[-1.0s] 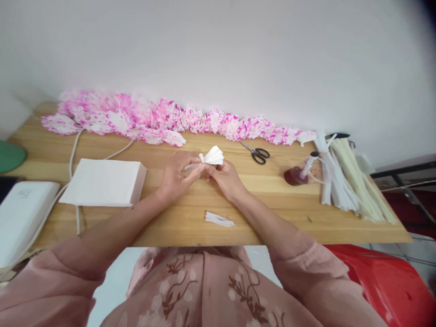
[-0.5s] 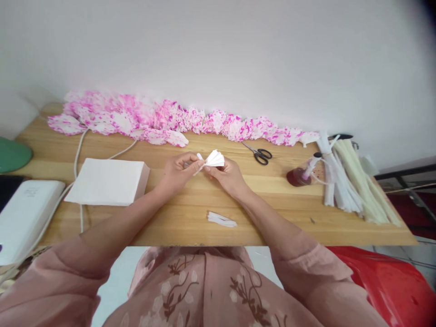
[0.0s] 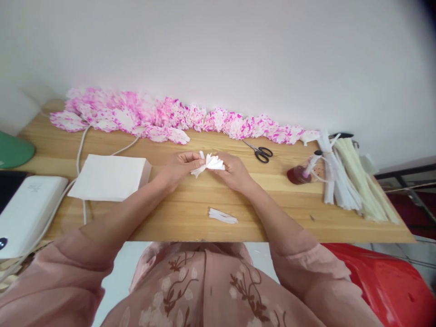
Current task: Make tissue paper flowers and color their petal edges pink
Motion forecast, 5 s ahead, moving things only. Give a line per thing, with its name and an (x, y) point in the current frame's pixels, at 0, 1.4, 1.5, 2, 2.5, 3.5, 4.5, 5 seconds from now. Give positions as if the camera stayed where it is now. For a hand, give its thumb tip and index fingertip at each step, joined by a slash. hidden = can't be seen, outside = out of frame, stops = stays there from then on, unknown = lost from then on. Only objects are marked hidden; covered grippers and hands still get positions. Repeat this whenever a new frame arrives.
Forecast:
white pleated tissue paper flower: (208, 163) (213, 158) (216, 156) (213, 156) (206, 159) stops
left hand: (208, 162)/(201, 166) (197, 142)/(203, 145) (194, 142)/(202, 145) (219, 163)/(221, 162) (221, 172)/(219, 156) (218, 170)/(216, 156) (218, 174)/(213, 164) (218, 166)/(219, 160)
right hand: (209, 166)/(211, 169) (212, 161)/(212, 163) (214, 159)/(213, 158) (210, 161)/(210, 159) (210, 167)/(206, 162) (204, 171)/(206, 165) (203, 173)/(206, 172) (202, 173)/(212, 178)

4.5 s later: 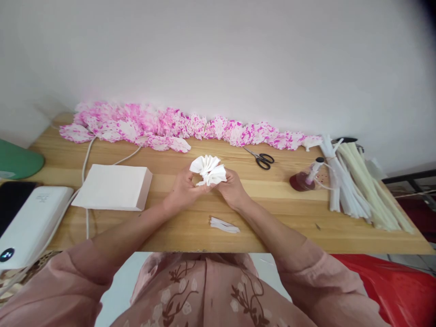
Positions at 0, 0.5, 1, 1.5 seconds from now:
left hand: (218, 183)/(213, 173) (217, 175)/(219, 168) (211, 171)/(214, 170) (210, 167)/(211, 167)

